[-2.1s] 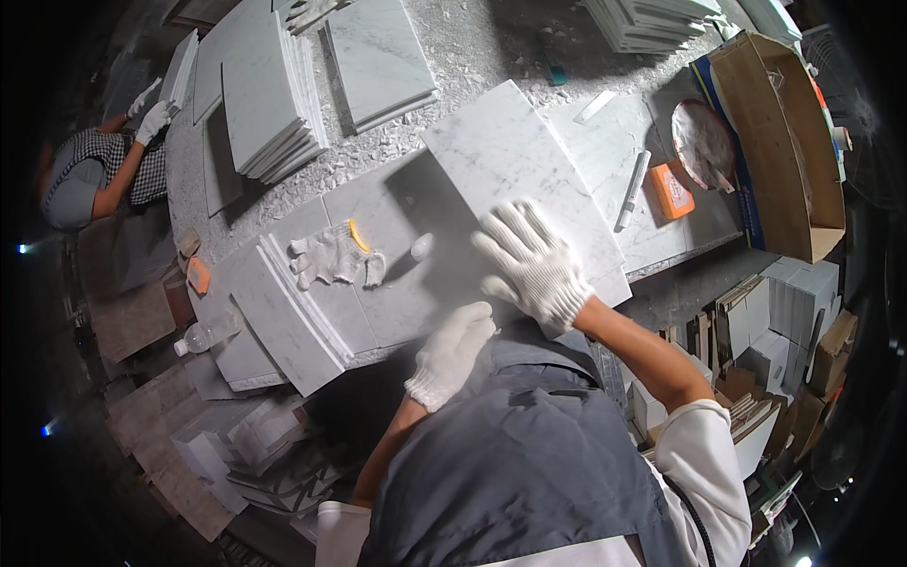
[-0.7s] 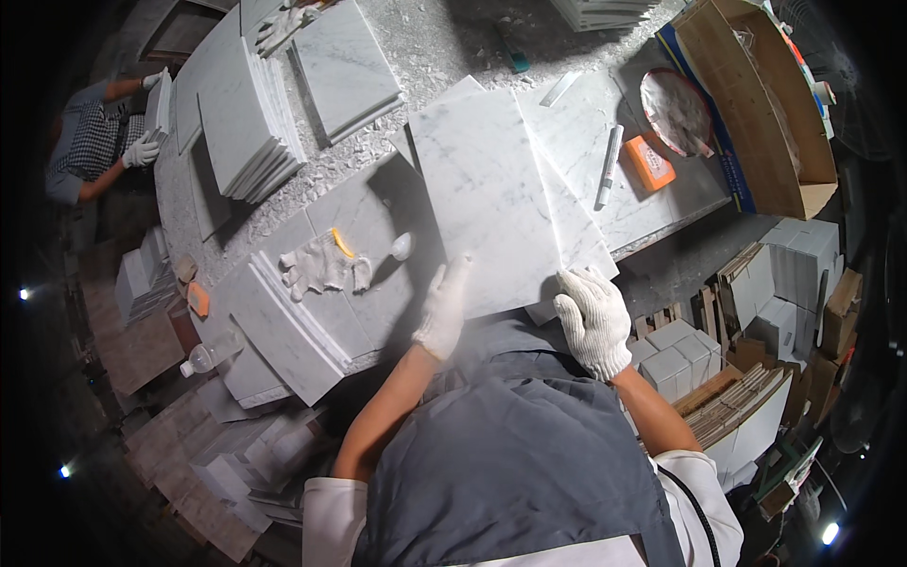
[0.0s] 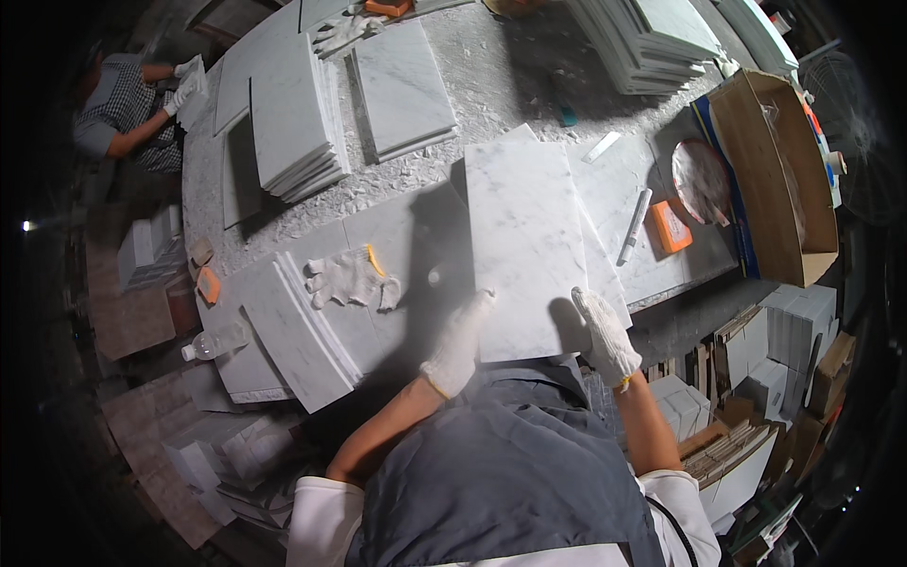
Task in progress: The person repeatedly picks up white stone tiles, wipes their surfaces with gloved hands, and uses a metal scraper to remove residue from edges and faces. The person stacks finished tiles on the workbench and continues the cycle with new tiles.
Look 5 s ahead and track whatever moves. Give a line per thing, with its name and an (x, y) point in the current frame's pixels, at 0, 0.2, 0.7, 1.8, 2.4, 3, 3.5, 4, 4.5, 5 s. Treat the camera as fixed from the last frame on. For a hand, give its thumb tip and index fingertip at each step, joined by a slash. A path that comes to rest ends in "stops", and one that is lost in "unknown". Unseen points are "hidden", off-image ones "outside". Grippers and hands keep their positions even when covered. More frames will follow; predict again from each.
white marble tile: (524, 248) (520, 241) (366, 124) (284, 103) stops
left hand: (487, 297)/(494, 293) (472, 296)/(482, 295) (329, 228)/(369, 225) (366, 262)/(390, 256) (484, 339)/(501, 327) (527, 365)/(536, 351) (531, 359)/(531, 347) (519, 334)/(520, 333) (514, 333)/(515, 333) (508, 314)/(509, 314)
right hand: (576, 294)/(567, 300) (559, 293)/(554, 299) (408, 157)/(407, 165) (405, 119)/(407, 90) (479, 251)/(479, 206) (542, 322)/(539, 287) (621, 335)/(630, 311) (596, 305)/(607, 282) (599, 311)/(609, 279) (629, 316)/(638, 294)

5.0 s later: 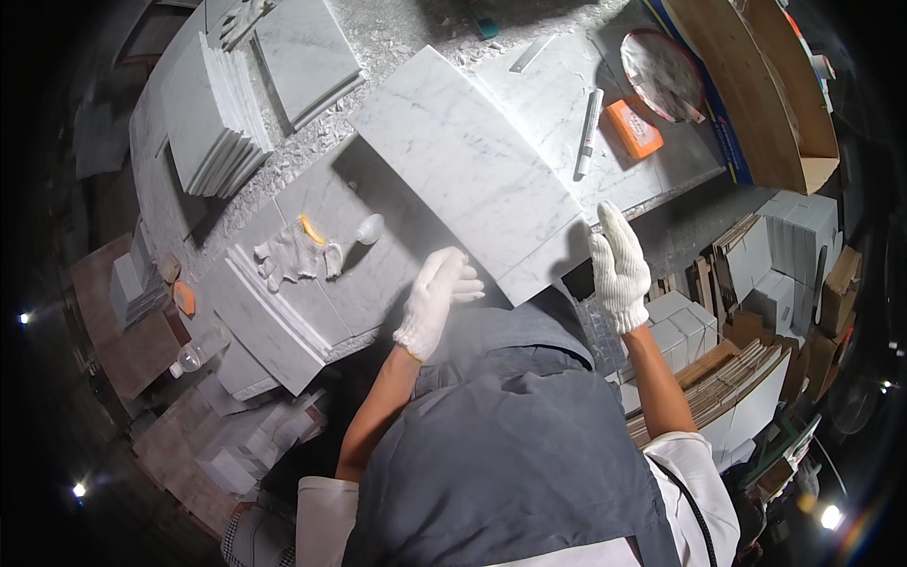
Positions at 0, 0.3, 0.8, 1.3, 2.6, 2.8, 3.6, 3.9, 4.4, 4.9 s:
white marble tile: (471, 173) (464, 171) (451, 179) stops
small translucent squeeze bottle: (370, 230) (370, 230) (370, 230) (370, 230) (363, 230) (357, 238) (358, 247) (355, 245) (384, 222) (434, 209)
flat metal scraper blade: hidden hidden hidden hidden hidden hidden (654, 85) (659, 85) (583, 114) (489, 106)
left hand: (455, 256)/(461, 255) (457, 247)/(467, 253) (434, 243)/(446, 247) (439, 250)/(446, 252) (376, 235)/(359, 229) (367, 242)/(350, 237) (363, 251)/(348, 247) (362, 249)/(352, 247) (408, 227)/(393, 229) (444, 211)/(434, 203)
right hand: (596, 239)/(604, 211) (569, 226)/(572, 201) (544, 261)/(558, 224) (528, 204)/(541, 185) (688, 114)/(708, 101) (687, 106)/(694, 99) (669, 95)/(669, 89) (675, 96)/(672, 93) (616, 124)/(609, 116) (516, 118)/(519, 103)

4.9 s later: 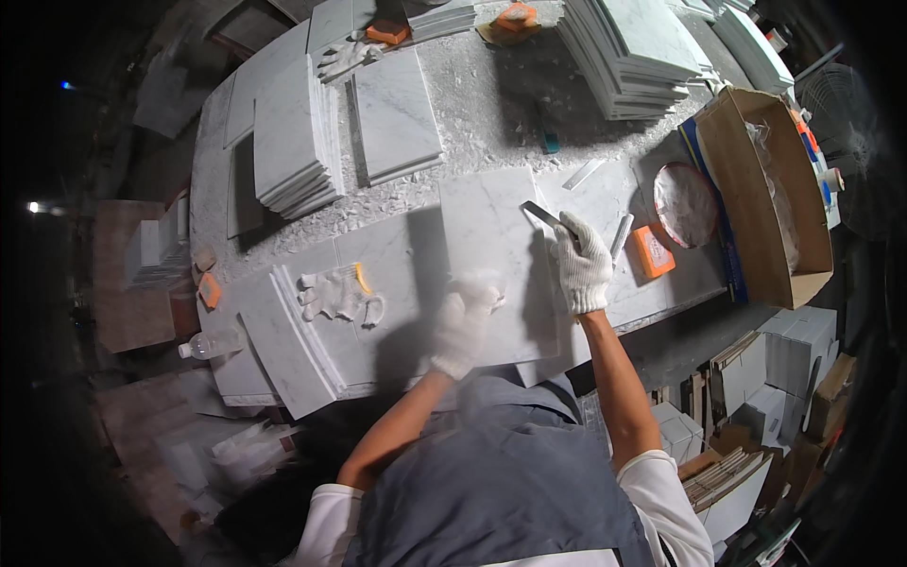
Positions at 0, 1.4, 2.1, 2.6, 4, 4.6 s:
small translucent squeeze bottle: (476, 291) (487, 246) (489, 247) (489, 247) (462, 231) (458, 228)
flat metal scraper blade: (541, 214) (522, 205) (521, 202) (551, 188) hidden (647, 388)
left hand: (483, 295)/(476, 286) (500, 258)/(475, 231) (499, 254)/(476, 230) (499, 255)/(477, 230) (472, 229)/(450, 204) (468, 230)/(446, 204)
right hand: (560, 229)/(565, 217) (542, 214)/(547, 218) (540, 208)/(543, 214) (566, 204)/(563, 205) (604, 369)/(599, 358) (647, 397)/(642, 390)

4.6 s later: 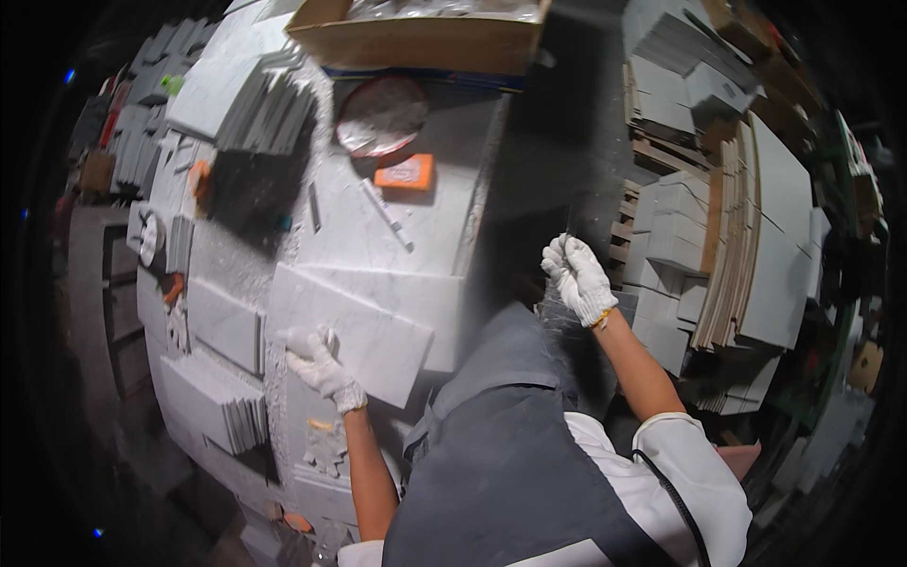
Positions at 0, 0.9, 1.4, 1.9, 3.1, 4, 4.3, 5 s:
small translucent squeeze bottle: (306, 342) (284, 336) (289, 323) (291, 318) (274, 384) (314, 396) stops
flat metal scraper blade: (565, 234) (383, 279) (370, 299) (369, 299) (365, 296) (415, 245) (408, 244) (398, 250)
left hand: (312, 334)/(291, 336) (311, 336)/(286, 323) (312, 335)/(286, 316) (309, 334)/(287, 312) (294, 368)/(279, 370) (334, 387)/(311, 389) (340, 406)/(309, 415) (336, 294)/(290, 275)
right hand: (573, 240)/(564, 240) (402, 289)/(400, 283) (389, 304)/(383, 293) (388, 304)/(385, 295) (381, 307)/(377, 297) (429, 270)/(431, 261) (424, 268)/(426, 259) (410, 274)/(415, 265)

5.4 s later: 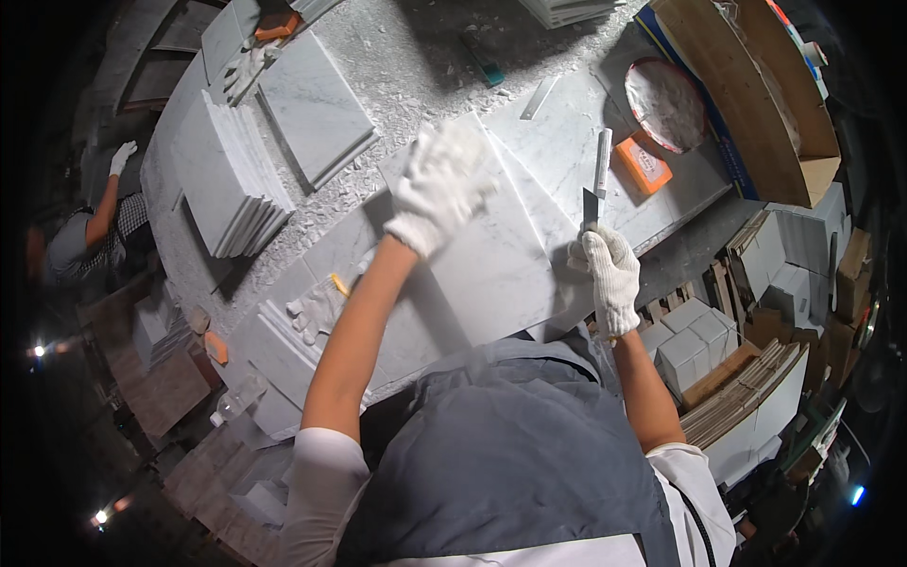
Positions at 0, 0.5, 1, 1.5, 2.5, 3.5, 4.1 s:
flat metal scraper blade: (590, 207) (502, 167) (497, 172) (493, 170) (571, 193) (551, 218) (570, 240)
left hand: (483, 183)/(470, 138) (485, 278)/(489, 247) (485, 279)/(480, 242) (498, 272)/(483, 239) (528, 250)/(519, 205) (520, 238)/(511, 218) (519, 288)/(502, 283)
right hand: (587, 236)/(579, 235) (508, 196)/(520, 164) (496, 198)/(498, 153) (488, 194)/(498, 154) (564, 211)/(579, 181) (563, 254)/(562, 224) (591, 264)/(586, 251)

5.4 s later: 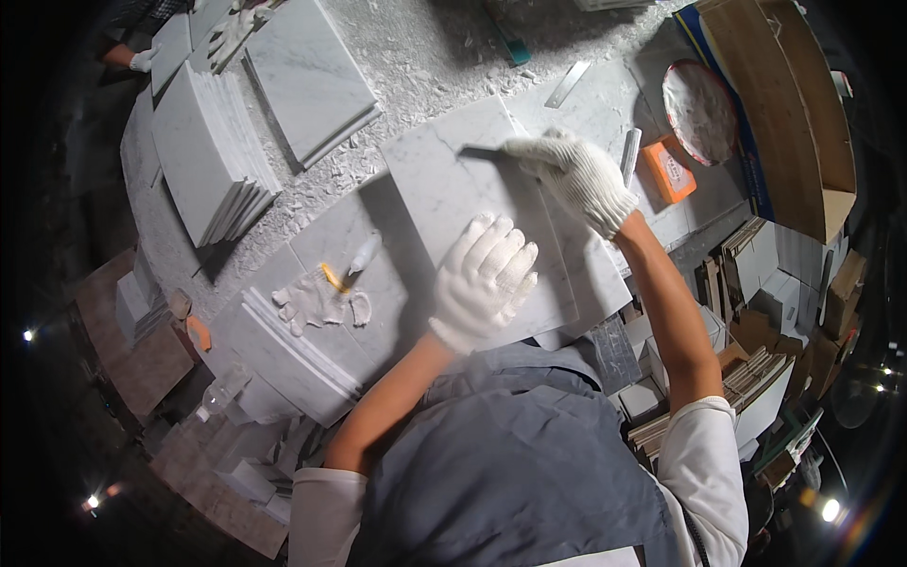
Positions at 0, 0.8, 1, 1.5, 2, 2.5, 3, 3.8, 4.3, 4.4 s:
flat metal scraper blade: (483, 155) (662, 214) (646, 210) (617, 209) (614, 214) (603, 208) (615, 224) (604, 225) (508, 130) (500, 134)
small gray sanding pad: (360, 308) (360, 308) (360, 308) (356, 297) (495, 162) (498, 112) (429, 283) hidden hidden hidden
left hand: (529, 275)/(532, 250) (607, 363)/(612, 343) (517, 351)/(517, 340) (373, 316)/(358, 305) (487, 190)/(467, 197) (488, 132)/(481, 137) (433, 306)/(425, 297) (432, 320)/(416, 307) (457, 291)/(429, 275) (457, 294)/(428, 279)
right hand: (527, 167)/(509, 149) (658, 243)/(647, 232) (643, 240)/(635, 227) (621, 244)/(619, 230) (621, 244)/(620, 229) (613, 242)/(614, 229) (621, 248)/(613, 238) (617, 253)/(610, 244) (536, 149)/(534, 124) (533, 152)/(525, 128)

